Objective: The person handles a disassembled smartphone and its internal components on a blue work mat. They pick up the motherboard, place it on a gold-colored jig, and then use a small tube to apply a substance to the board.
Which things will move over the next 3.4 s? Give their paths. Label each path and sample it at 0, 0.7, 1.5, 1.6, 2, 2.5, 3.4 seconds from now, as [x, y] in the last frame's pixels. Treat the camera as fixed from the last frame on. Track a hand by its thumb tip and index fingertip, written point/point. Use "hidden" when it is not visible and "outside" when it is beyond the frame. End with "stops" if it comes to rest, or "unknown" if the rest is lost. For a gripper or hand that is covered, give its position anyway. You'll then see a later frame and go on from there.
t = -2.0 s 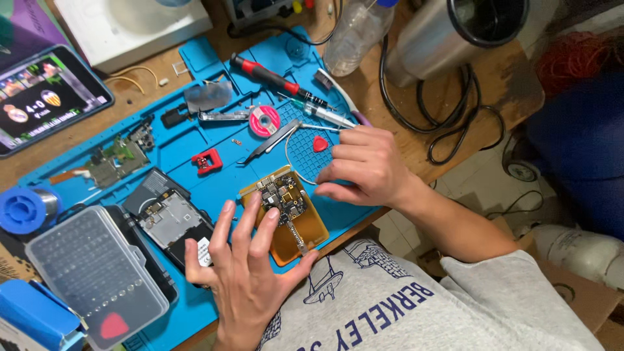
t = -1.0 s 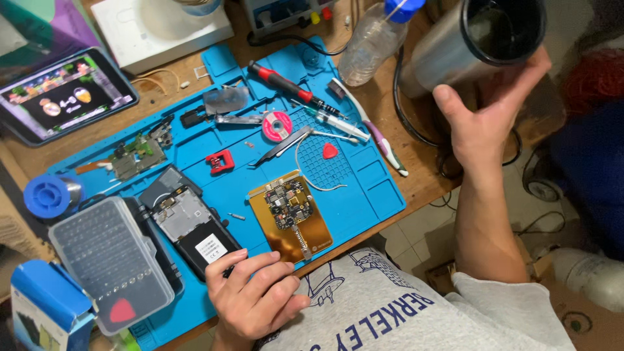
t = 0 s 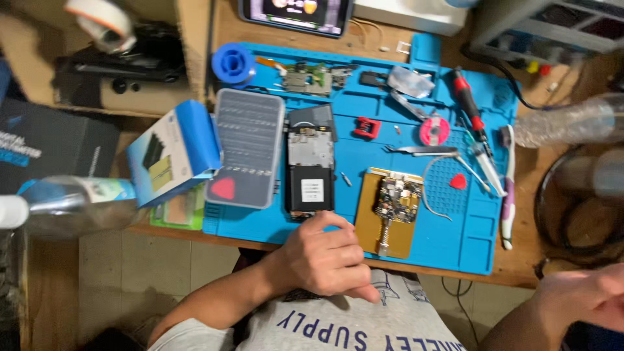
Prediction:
stainless steel tumbler with black rim: outside [621, 172] stops
left hand: [381, 302]/[353, 276] [372, 295]/[366, 275] [390, 293]/[363, 278] [392, 287]/[364, 278] [395, 283]/[364, 276] [386, 280]/[358, 274] [358, 301]/[339, 291]
right hand: outside/[614, 282] [444, 281]/[434, 262] [478, 274]/[431, 240] [488, 273]/[437, 238] [505, 175]/[531, 167] [481, 166]/[498, 166] [446, 168]/[449, 170]

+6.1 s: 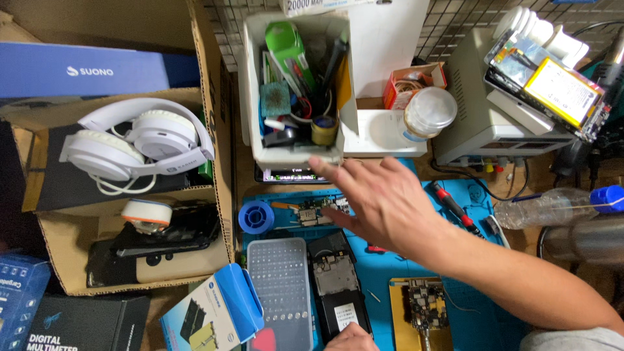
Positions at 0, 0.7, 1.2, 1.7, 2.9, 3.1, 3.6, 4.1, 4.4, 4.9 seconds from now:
smartphone with lit screen: [293, 174] [293, 174] [303, 170] [299, 156] [310, 184] hidden hidden hidden hidden hidden
left hand: [368, 331]/[370, 348] outside outside outside outside outside outside outside outside [336, 327]/[344, 329]
right hand: [322, 206]/[315, 152] [344, 182]/[363, 150] [329, 190]/[351, 144] [338, 162]/[353, 134] [393, 271]/[409, 219] outside/[478, 315] outside [555, 338]/[542, 333] [533, 327]/[528, 326] [520, 337]/[518, 334]

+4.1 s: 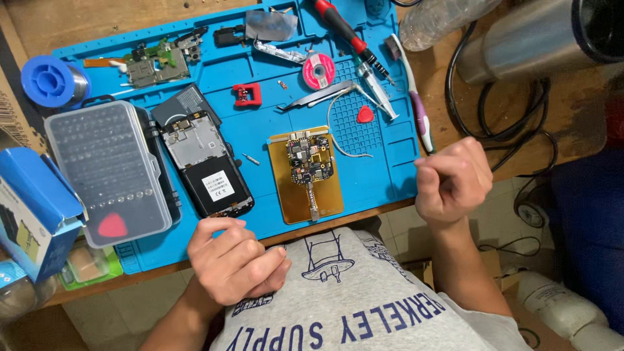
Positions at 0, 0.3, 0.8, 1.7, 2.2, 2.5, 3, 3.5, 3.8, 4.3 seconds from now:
screwdriver bit case with clear lid: [110, 174] [110, 174] [110, 174] [94, 176] [100, 166] [99, 167] [99, 164] [85, 172] [101, 168] [83, 180]
blue and white Sunshine box: [34, 213] [34, 213] [34, 213] outside [15, 203] stops
left hand: [285, 258]/[279, 254] [278, 256]/[266, 257] [186, 202]/[189, 203] [143, 216]/[94, 196] [172, 214]/[159, 199] [182, 221]/[178, 209] [146, 215]/[173, 209] [136, 234]/[144, 215] [153, 220]/[154, 219] [110, 236]/[75, 221]
right hand: [425, 169]/[421, 168] [408, 163]/[410, 164] [389, 176]/[396, 173] [381, 164]/[391, 165] [377, 166]/[382, 167] [387, 167]/[384, 167] [380, 160]/[382, 166] [378, 160]/[381, 164] [377, 158]/[381, 166] [383, 159]/[387, 168]

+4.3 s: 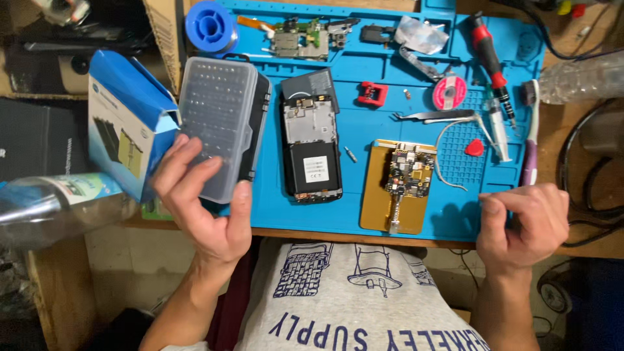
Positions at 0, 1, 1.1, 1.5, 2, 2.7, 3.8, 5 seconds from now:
screwdriver bit case with clear lid: [218, 127] [228, 141] stops
small clear syringe: [498, 132] [498, 132] [498, 132] [498, 132] [498, 132] [498, 132] [442, 191] hidden
left hand: [239, 187]/[215, 163] [253, 194]/[243, 190] [255, 191]/[246, 184] [323, 236]/[325, 242] [407, 241]/[404, 242] [408, 254]/[413, 248] [319, 303]/[337, 258] [177, 147]/[178, 115]
right hand: [495, 198]/[487, 207] [487, 204]/[480, 207] [489, 206]/[481, 216] [447, 188]/[439, 193] [466, 176]/[457, 178] [532, 159]/[544, 159] [576, 224]/[537, 141] [451, 223]/[432, 200]

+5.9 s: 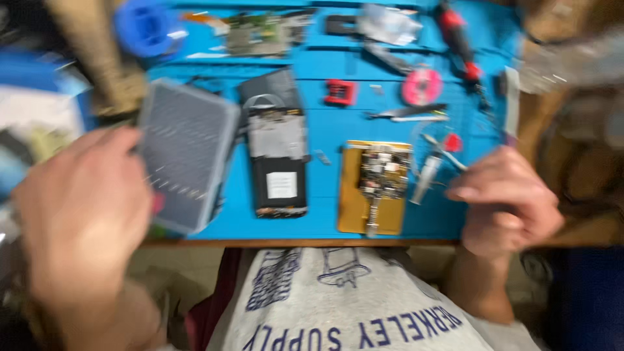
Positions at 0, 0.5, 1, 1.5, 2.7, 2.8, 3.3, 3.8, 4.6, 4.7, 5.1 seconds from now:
flux tube with green and red label: hidden hidden [122, 118] [221, 167] [339, 187] [359, 198] [364, 199] [351, 178] [357, 188] [358, 189] [353, 191]
small green cap: hidden hidden [140, 100] [278, 133] [332, 129] [358, 142] [368, 153] [393, 170] [401, 175] stops
black curved tweezers: [409, 113] [409, 113] [409, 113] [409, 113] [409, 113] [382, 116] [402, 117] [383, 81] stops
left hand: [119, 162]/[135, 161] [117, 148]/[138, 150] [108, 146]/[117, 145] [227, 180]/[188, 120] [340, 196]/[363, 195] [356, 205]/[382, 200] [371, 221]/[366, 193] [355, 186]/[349, 154] [364, 199]/[359, 164] [362, 199]/[360, 165] [364, 207]/[354, 167]
right hand: [506, 227]/[463, 194] [494, 215]/[460, 185] [492, 214]/[459, 187] [496, 215]/[461, 192] [426, 128]/[440, 125] [408, 121]/[417, 110] [400, 114]/[419, 109] [427, 210]/[418, 170] [408, 193]/[409, 170] [411, 196]/[408, 175] [412, 196]/[404, 180]

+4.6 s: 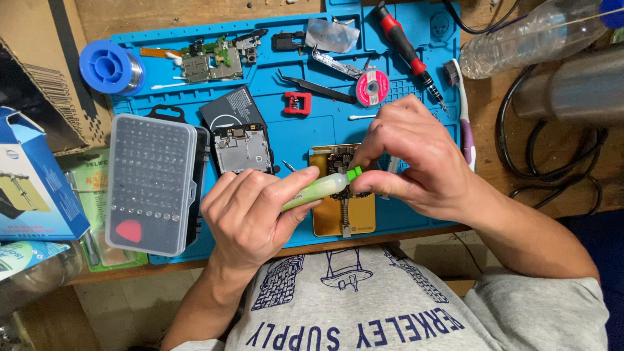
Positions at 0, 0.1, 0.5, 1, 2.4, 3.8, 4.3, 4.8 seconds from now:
flux tube with green and red label: [312, 192] [313, 192] [308, 195] [292, 199] [224, 196] [277, 229] [269, 231] [260, 233]
small green cap: [354, 175] [354, 176] [351, 175] [381, 164] [328, 129] stops
black curved tweezers: [320, 90] [320, 90] [320, 90] [320, 90] [311, 91] [360, 223] [348, 228] hidden
left hand: [319, 201]/[312, 169] [317, 201]/[313, 170] [319, 209]/[308, 173] [297, 218]/[299, 188] [237, 217]/[228, 182] [288, 253]/[286, 209] [283, 253]/[279, 213] [274, 256]/[270, 216]
right hand: [356, 190]/[359, 168] [357, 192]/[359, 173] [357, 192]/[357, 178] [374, 183]/[378, 150] [326, 97]/[344, 82] [363, 225]/[350, 225] [375, 225]/[358, 230] [330, 215]/[330, 225]

